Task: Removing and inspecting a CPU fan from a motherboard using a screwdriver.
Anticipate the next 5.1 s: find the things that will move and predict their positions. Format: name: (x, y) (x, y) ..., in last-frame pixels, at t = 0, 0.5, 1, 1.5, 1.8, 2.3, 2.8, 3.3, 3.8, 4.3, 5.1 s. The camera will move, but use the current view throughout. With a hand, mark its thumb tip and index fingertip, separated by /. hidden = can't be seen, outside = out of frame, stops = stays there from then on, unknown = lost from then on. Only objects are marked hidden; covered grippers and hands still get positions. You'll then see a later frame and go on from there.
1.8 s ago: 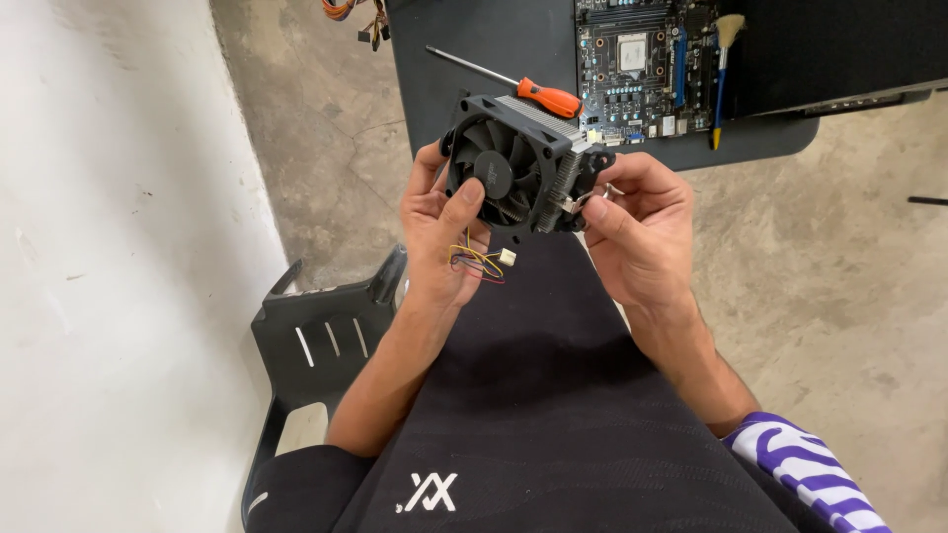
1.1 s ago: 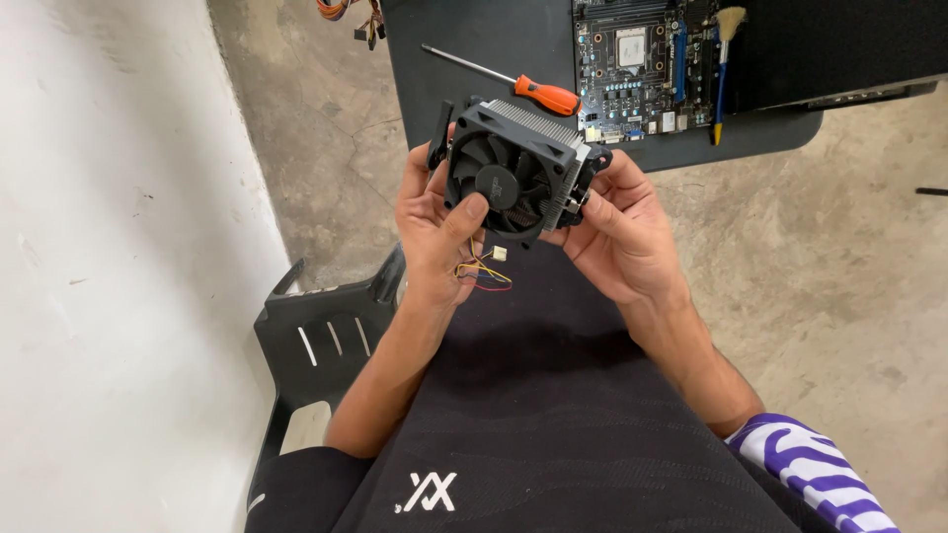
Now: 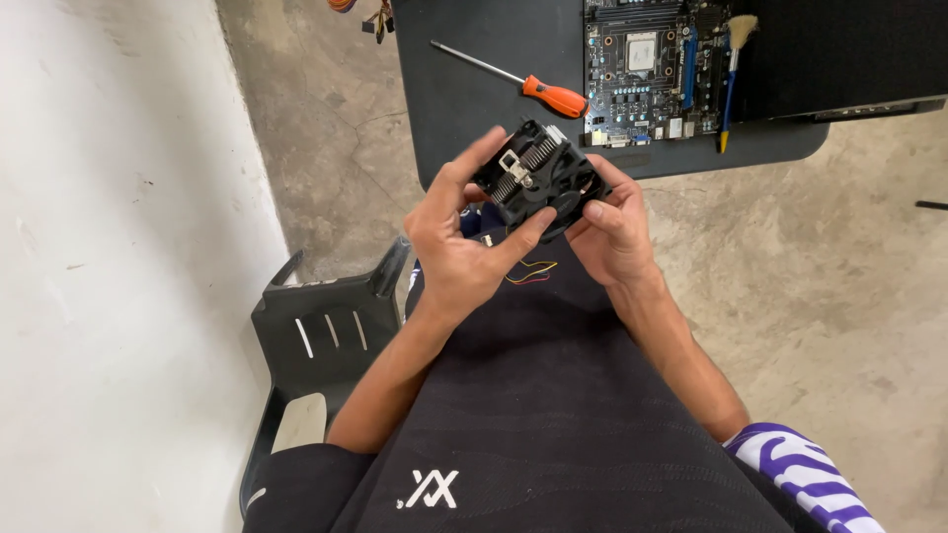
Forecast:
CPU cooler with black fan: (539, 178) (536, 152) (537, 155) (549, 146) (561, 133) (575, 169) (573, 206) (595, 181) (617, 154) (638, 175) (681, 241)
left hand: (560, 212)/(493, 131) (542, 173)/(503, 110) (531, 156)/(519, 110) (547, 134)/(540, 97) (559, 126)/(559, 92) (589, 166)/(597, 137) (601, 162)/(595, 165) (567, 177)/(553, 152) (616, 157)/(582, 114) (631, 192)/(612, 115) (658, 251)/(657, 191)
right hand: (582, 200)/(567, 163) (567, 190)/(564, 159) (560, 193)/(559, 172) (564, 182)/(562, 170) (580, 167)/(613, 113) (591, 172)/(594, 134) (580, 205)/(588, 187) (609, 178)/(612, 173) (630, 157)/(632, 151) (683, 183)/(678, 167) (708, 234)/(700, 222)

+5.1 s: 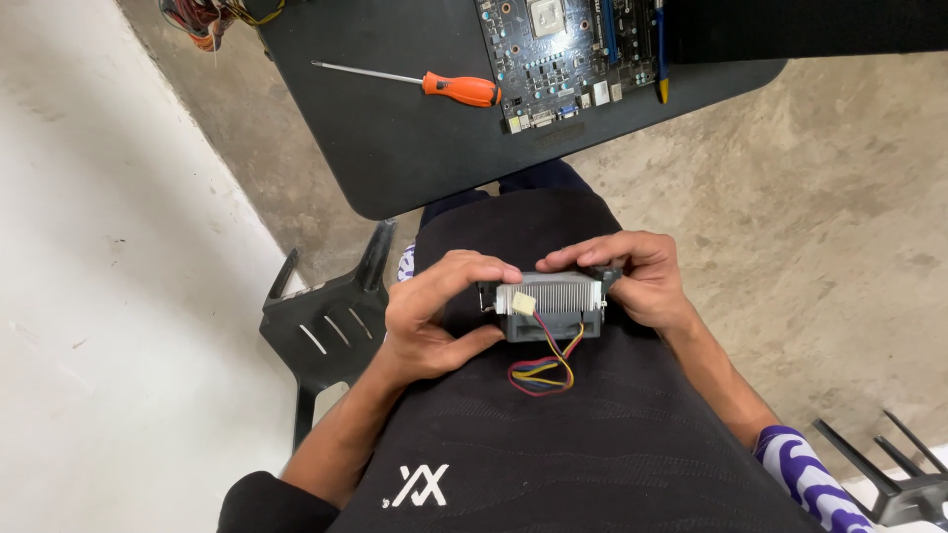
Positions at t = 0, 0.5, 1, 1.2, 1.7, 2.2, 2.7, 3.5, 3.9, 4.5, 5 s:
CPU cooler with black fan: (548, 305) (524, 279) (508, 274) (506, 269) (523, 204) (539, 191) (536, 174) (528, 168) (552, 176) (555, 193) (542, 202)
left hand: (515, 331)/(502, 273) (503, 307)/(477, 234) (489, 299)/(465, 222) (486, 291)/(461, 218) (504, 232)/(466, 161) (528, 226)/(469, 137) (523, 206)/(473, 160) (498, 189)/(462, 164) (538, 219)/(479, 166) (487, 199)/(484, 187) (469, 187)/(456, 162)
right hand: (588, 278)/(579, 265) (570, 323)/(569, 252) (551, 311)/(568, 257) (553, 301)/(564, 249) (567, 218)/(583, 166) (600, 198)/(600, 185) (588, 186)/(602, 168) (563, 201)/(592, 158) (582, 208)/(604, 182) (576, 217)/(601, 173) (568, 229)/(600, 184)

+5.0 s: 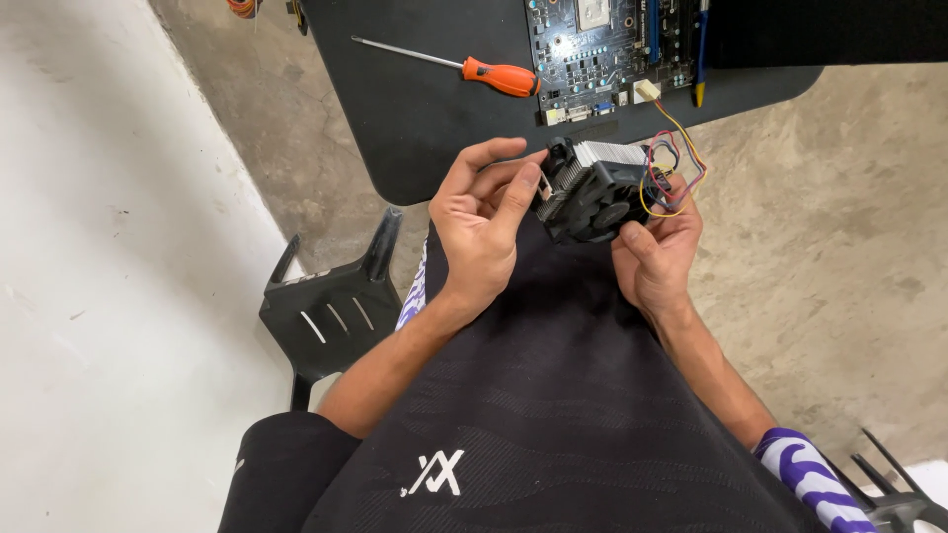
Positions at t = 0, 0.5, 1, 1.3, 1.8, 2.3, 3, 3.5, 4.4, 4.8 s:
CPU cooler with black fan: (600, 190) (598, 199) (618, 207) (614, 205) (585, 175) (570, 164) (589, 99) (604, 74) (603, 68) (618, 82)
left hand: (535, 167)/(523, 141) (532, 175)/(527, 160) (564, 212)/(557, 176) (560, 213)/(554, 179) (551, 209)/(513, 159) (526, 188)/(490, 155) (578, 109)/(536, 74) (589, 89)/(554, 45) (590, 80)/(538, 25) (612, 88)/(578, 13)
right hand: (619, 220)/(653, 177) (623, 235)/(664, 193) (641, 223)/(628, 178) (646, 223)/(634, 180) (616, 217)/(656, 170) (594, 206)/(645, 162) (608, 112)/(634, 60) (627, 92)/(651, 35) (631, 104)/(657, 48) (651, 120)/(667, 63)

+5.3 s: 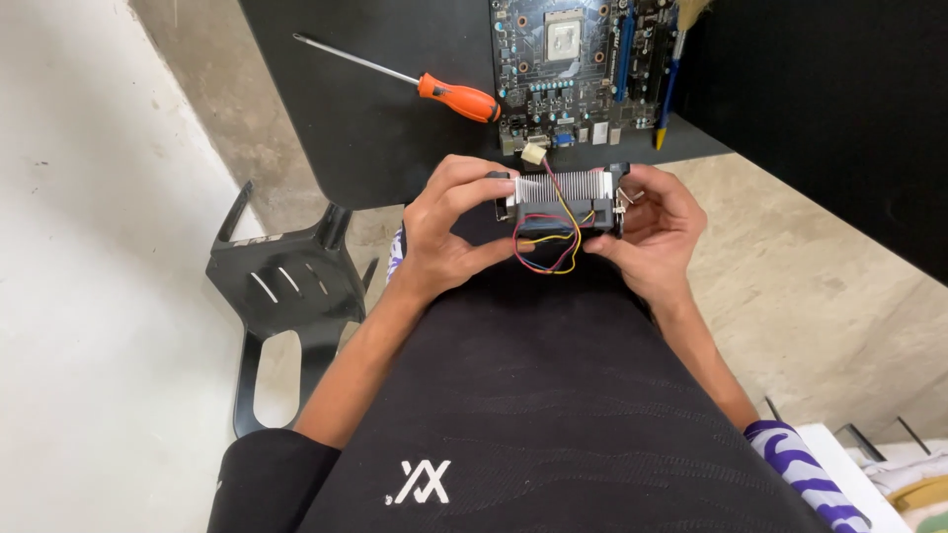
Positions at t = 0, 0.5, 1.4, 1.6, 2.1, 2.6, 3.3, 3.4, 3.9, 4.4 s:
CPU cooler with black fan: (563, 204) (566, 120) (566, 55) stops
left hand: (536, 243)/(515, 182) (549, 134)/(515, 101) (549, 61)/(518, 39) stops
right hand: (588, 242)/(634, 164) (589, 139)/(618, 97) (587, 63)/(603, 39) (586, 63)/(603, 38) (587, 61)/(605, 35) stops

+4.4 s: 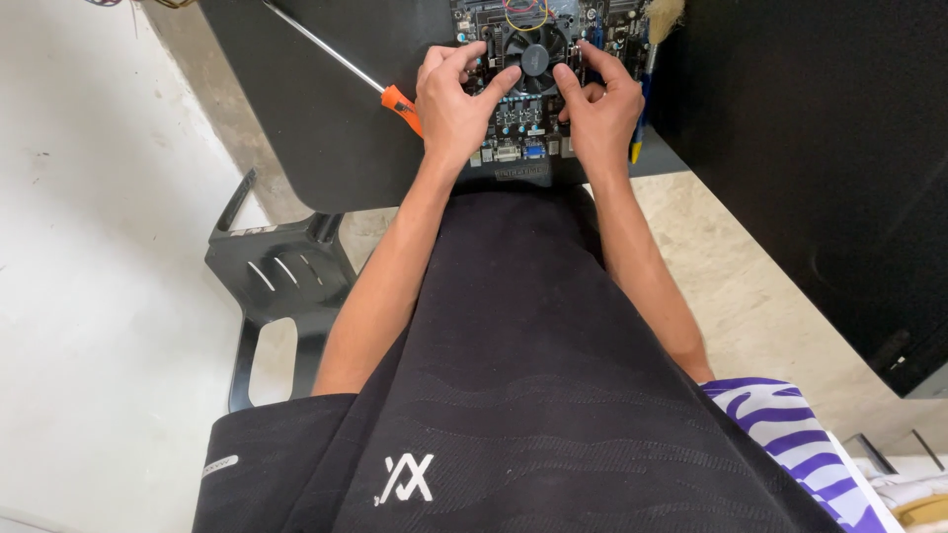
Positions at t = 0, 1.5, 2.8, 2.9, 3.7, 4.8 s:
orange-handled screwdriver: (382, 92) (382, 92) (390, 82) (391, 82) (374, 104) (376, 124)
left hand: (515, 70)/(485, 46) (404, 166)/(412, 155) (343, 25)/(351, 21) (347, 20)/(354, 17) (407, 131)/(404, 125) (448, 110)/(444, 74)
right hand: (558, 68)/(578, 45) outside (447, 171)/(466, 119) (471, 164)/(490, 120) (648, 148)/(663, 137) (614, 136)/(642, 109)

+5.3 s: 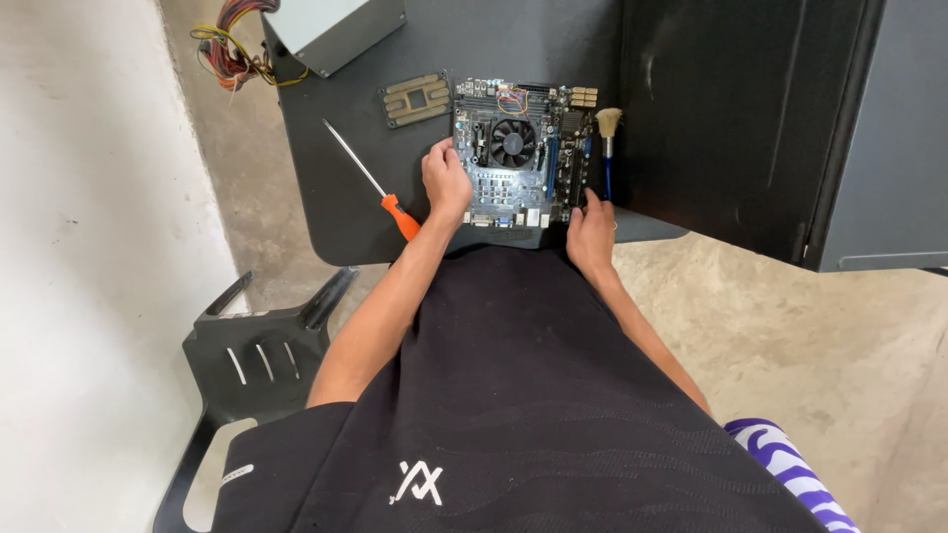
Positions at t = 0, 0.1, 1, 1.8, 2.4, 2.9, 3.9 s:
CPU cooler with black fan: (511, 142) (510, 142) (462, 169) (392, 209) (428, 198) (448, 202) (459, 208)
motherboard: (523, 154) (520, 154) (476, 179) (416, 203) (450, 197) (465, 199) (476, 198)
left hand: (451, 154)/(453, 145) (446, 156)/(452, 144) (405, 203)/(399, 181) (339, 234)/(336, 213) (367, 222)/(359, 195) (376, 223)/(371, 194) (379, 231)/(378, 203)
right hand: (581, 208)/(589, 190) (583, 208)/(587, 188) (565, 214)/(558, 197) (435, 100)/(427, 65) (472, 124)/(475, 124) (514, 171)/(513, 165) (580, 235)/(553, 219)

